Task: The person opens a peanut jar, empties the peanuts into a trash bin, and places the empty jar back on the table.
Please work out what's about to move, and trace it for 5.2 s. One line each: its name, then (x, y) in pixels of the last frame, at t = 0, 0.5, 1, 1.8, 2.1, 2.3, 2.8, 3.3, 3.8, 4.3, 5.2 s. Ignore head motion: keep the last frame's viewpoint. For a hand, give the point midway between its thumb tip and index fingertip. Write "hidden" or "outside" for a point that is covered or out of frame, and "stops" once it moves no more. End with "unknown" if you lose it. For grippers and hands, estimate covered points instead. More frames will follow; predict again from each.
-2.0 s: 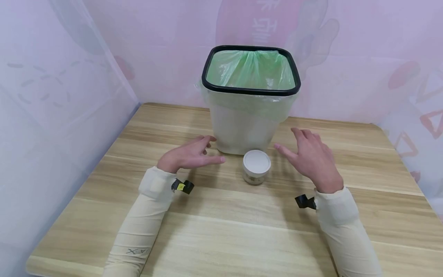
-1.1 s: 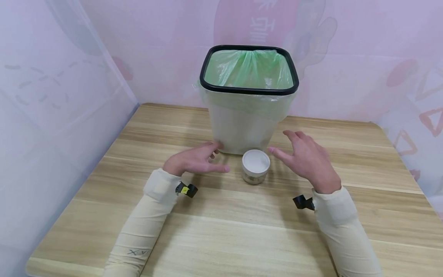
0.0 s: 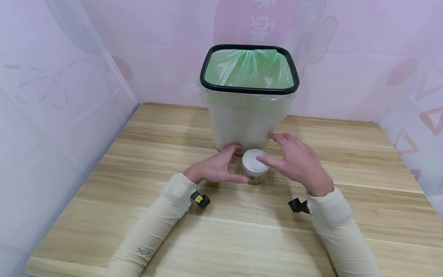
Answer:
clear peanut jar: (255, 175) (255, 175) (255, 175) (249, 168) stops
left hand: (239, 163) (245, 165) (246, 166) (249, 166) (249, 166) (249, 166) (250, 166) (251, 165) (252, 164) (254, 164) (254, 168)
right hand: (258, 147) (253, 151) (247, 156) (242, 162) stops

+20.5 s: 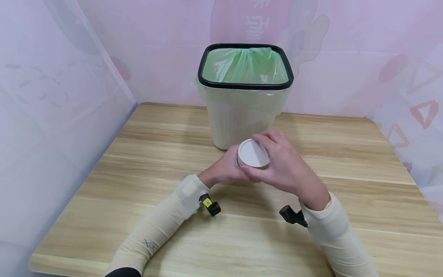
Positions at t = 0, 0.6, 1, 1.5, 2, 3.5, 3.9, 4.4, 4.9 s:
clear peanut jar: (251, 162) (249, 162) (251, 158) (248, 155) (242, 147) (235, 142) stops
white round jar lid: (255, 153) (259, 149) (269, 142) (281, 136) (278, 144) (267, 160) stops
left hand: (254, 162) (256, 162) (255, 161) (251, 159) (246, 152) (238, 145) stops
right hand: (241, 154) (245, 150) (256, 143) (269, 136) (266, 144) (257, 163) (258, 163) (258, 164) (261, 158)

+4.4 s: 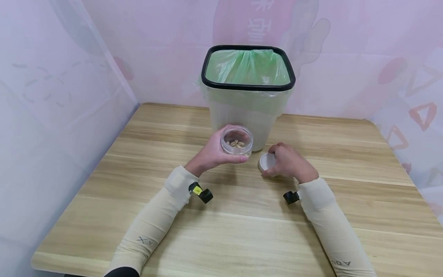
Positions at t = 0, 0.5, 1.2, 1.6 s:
clear peanut jar: (237, 142) (235, 141) (211, 137) (194, 128)
left hand: (240, 145) (239, 145) (216, 139) (198, 130)
right hand: (260, 164) (262, 158) (286, 124) (294, 104)

